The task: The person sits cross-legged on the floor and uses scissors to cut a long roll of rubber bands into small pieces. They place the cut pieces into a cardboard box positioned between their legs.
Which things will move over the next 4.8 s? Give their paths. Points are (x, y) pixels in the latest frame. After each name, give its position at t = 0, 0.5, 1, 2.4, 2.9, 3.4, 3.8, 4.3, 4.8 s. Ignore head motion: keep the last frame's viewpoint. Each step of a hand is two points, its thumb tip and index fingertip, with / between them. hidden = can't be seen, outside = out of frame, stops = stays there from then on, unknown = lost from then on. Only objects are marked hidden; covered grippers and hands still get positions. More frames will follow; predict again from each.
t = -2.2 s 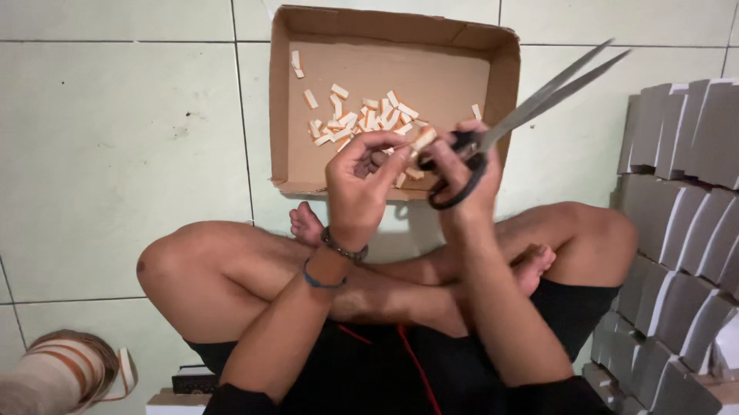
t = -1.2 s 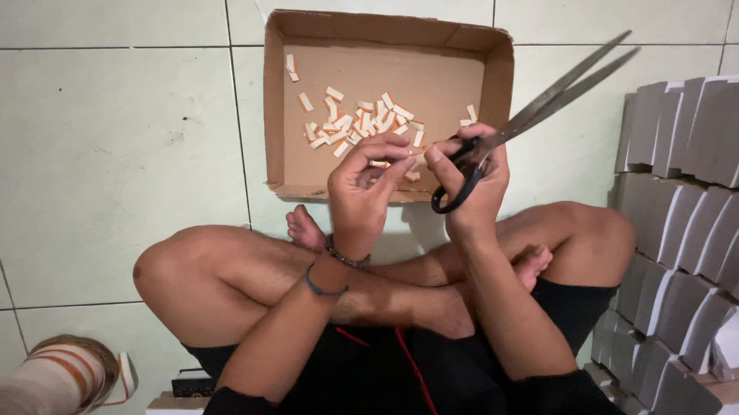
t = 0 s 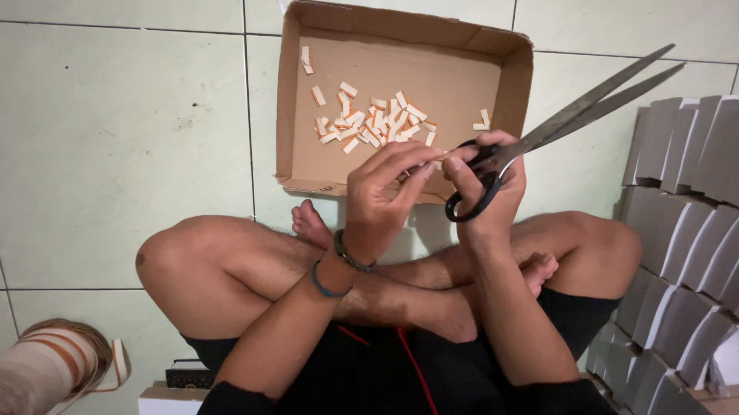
black-handled scissors: (516, 148) (523, 152) (514, 153) (553, 205) (576, 316) outside (589, 389) (465, 333) (462, 335)
short white and orange band piece: (438, 157) (440, 162) (437, 166) (459, 219) (477, 335) outside outside (465, 330) (463, 323)
left hand: (427, 162)/(441, 147) (429, 168)/(434, 162) (432, 171)/(438, 163) (461, 230)/(461, 224) (477, 352)/(481, 353) outside outside (448, 332)/(441, 329) (450, 327)/(443, 323)
right hand: (449, 159)/(481, 142) (452, 162)/(488, 141) (442, 168)/(477, 145) (468, 217)/(512, 186) (483, 322)/(532, 291) outside (505, 396)/(544, 340) (439, 384)/(433, 332) (432, 385)/(423, 318)

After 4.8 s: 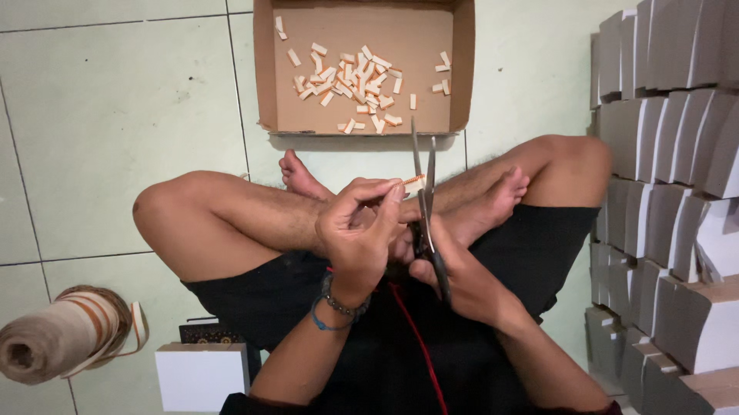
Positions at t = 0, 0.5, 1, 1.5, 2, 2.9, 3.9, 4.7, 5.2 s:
black-handled scissors: (426, 217) (425, 210) (426, 210) (433, 216) (433, 217) (475, 199) (474, 193) (447, 133) (447, 112)
short white and orange band piece: (413, 183) (414, 181) (417, 182) (426, 189) (424, 192) (369, 85) hidden hidden hidden
spool of white and orange band: (63, 334) (63, 334) (63, 334) (63, 334) (63, 334) (63, 334) (63, 334) outside (45, 340)
long white and orange band strip: (140, 324) (140, 324) (140, 324) (140, 324) (140, 324) (140, 324) (140, 324) (140, 324) (112, 341)
left hand: (403, 189)/(396, 186) (404, 185)/(397, 180) (409, 186)/(402, 183) (417, 192)/(411, 189) (416, 195)/(411, 192) (358, 90)/(364, 78) (348, 33)/(351, 42) outside (67, 337)/outside
right hand: (401, 259)/(393, 212) (396, 252)/(390, 202) (405, 246)/(398, 210) (406, 249)/(400, 197) (410, 242)/(397, 205) (452, 227)/(448, 205) (453, 206)/(451, 190) (421, 113)/(428, 110) (435, 142)/(469, 115)

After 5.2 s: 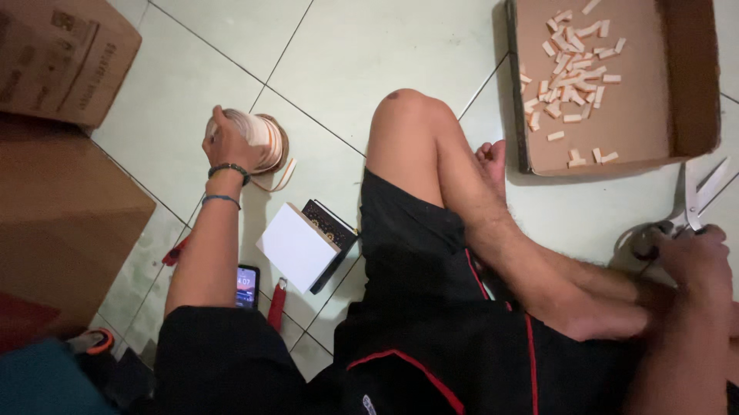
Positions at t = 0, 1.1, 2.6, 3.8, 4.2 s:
spool of white and orange band: (251, 141) (571, 212) outside outside outside
long white and orange band strip: (285, 175) hidden (570, 255) (663, 329) (668, 396)
left hand: (266, 149)/(218, 107) (507, 210)/(651, 201) (577, 255)/(577, 246) (701, 348)/(726, 339) (661, 393)/(688, 391)
right hand: (653, 233)/(711, 236) (641, 359)/outside outside outside outside

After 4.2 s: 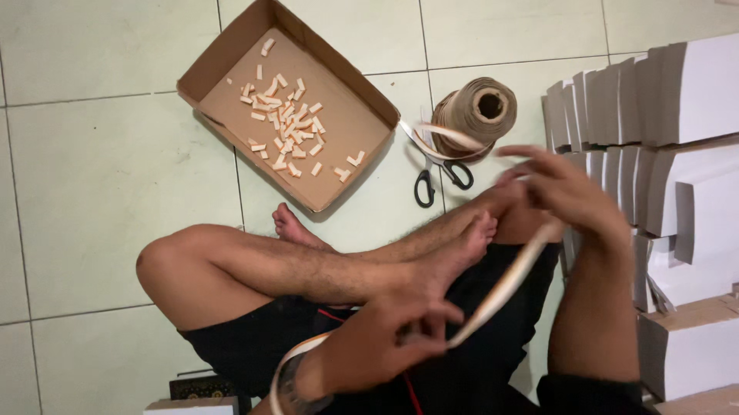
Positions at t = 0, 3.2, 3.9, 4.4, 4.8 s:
long white and orange band strip: (497, 297) (414, 177) (449, 271) (330, 297) (375, 360)
right hand: (524, 177)/(498, 149) outside (718, 99)/(665, 97) (392, 321)/(354, 256) (396, 363)/(375, 335)

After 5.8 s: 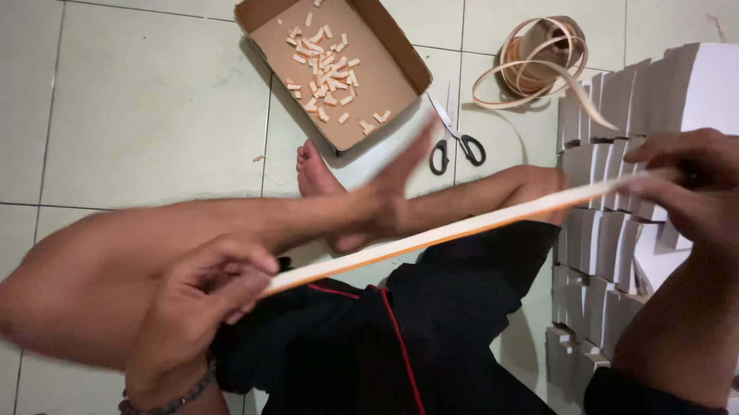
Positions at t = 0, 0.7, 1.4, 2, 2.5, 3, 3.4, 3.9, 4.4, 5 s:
black-handled scissors: (451, 130) (451, 130) (451, 130) (451, 130) (454, 141) (486, 116) (482, 148) (478, 140) (465, 151) (489, 143)
long white and orange band strip: (445, 233) (342, 189) (408, 150) (426, 180) (377, 97) (372, 114) (380, 173) (374, 131) (344, 100) (324, 82)
shallow cardboard box: (334, 55) (334, 55) (334, 55) (338, 74) (318, 36) stops
left hand: (264, 274)/(272, 258) (240, 271)/(241, 258) (384, 198)/(382, 202) (398, 201)/(407, 188) (322, 112)/(325, 99) (293, 123)/(294, 110) (322, 143)/(324, 138) (287, 114)/(288, 107) (242, 99)/(240, 91) (249, 95)/(245, 79)
right hand: (621, 191)/(641, 160) (519, 71)/(517, 79) (471, 100)/(467, 92) (432, 117)/(422, 121) (459, 159)/(479, 136) (517, 120)/(508, 102) (500, 179)/(485, 160) (484, 172)/(492, 146) (519, 209)/(518, 193) (521, 169)/(498, 141)

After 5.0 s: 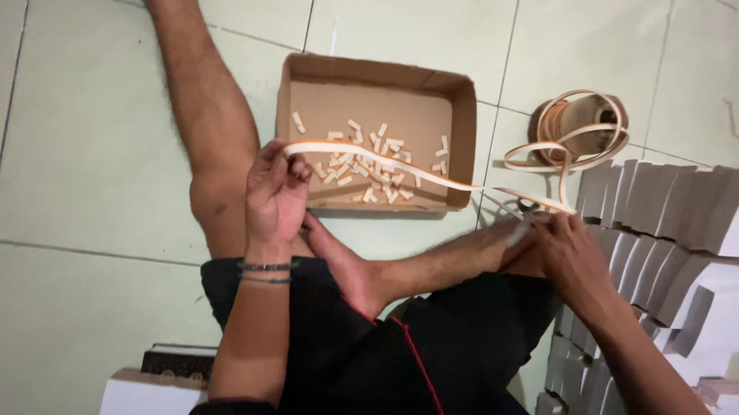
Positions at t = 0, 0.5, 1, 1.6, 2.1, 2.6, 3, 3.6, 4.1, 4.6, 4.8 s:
black-handled scissors: (525, 221) (540, 328) (534, 316) stops
long white and orange band strip: (375, 157) (394, 168) (398, 163) (387, 173) (415, 171) (453, 204) (465, 214) (474, 220) (459, 224) stops
left hand: (285, 161)/(282, 143) (292, 164)/(292, 148) (319, 166)/(326, 148) (346, 169)/(349, 158) (378, 187)/(378, 176) (435, 218)/(441, 202) (443, 233)/(450, 219) (454, 237)/(453, 232) (442, 232)/(441, 224) (446, 227)/(452, 222) (451, 227)/(456, 223)
right hand: (555, 256)/(535, 222) (521, 371)/(538, 323) (409, 237)/(401, 211) (397, 204)/(402, 192) (442, 201)/(442, 189) (445, 224)/(452, 214) (461, 228)/(469, 225) (468, 234)/(475, 228) (460, 229)/(460, 225) stops

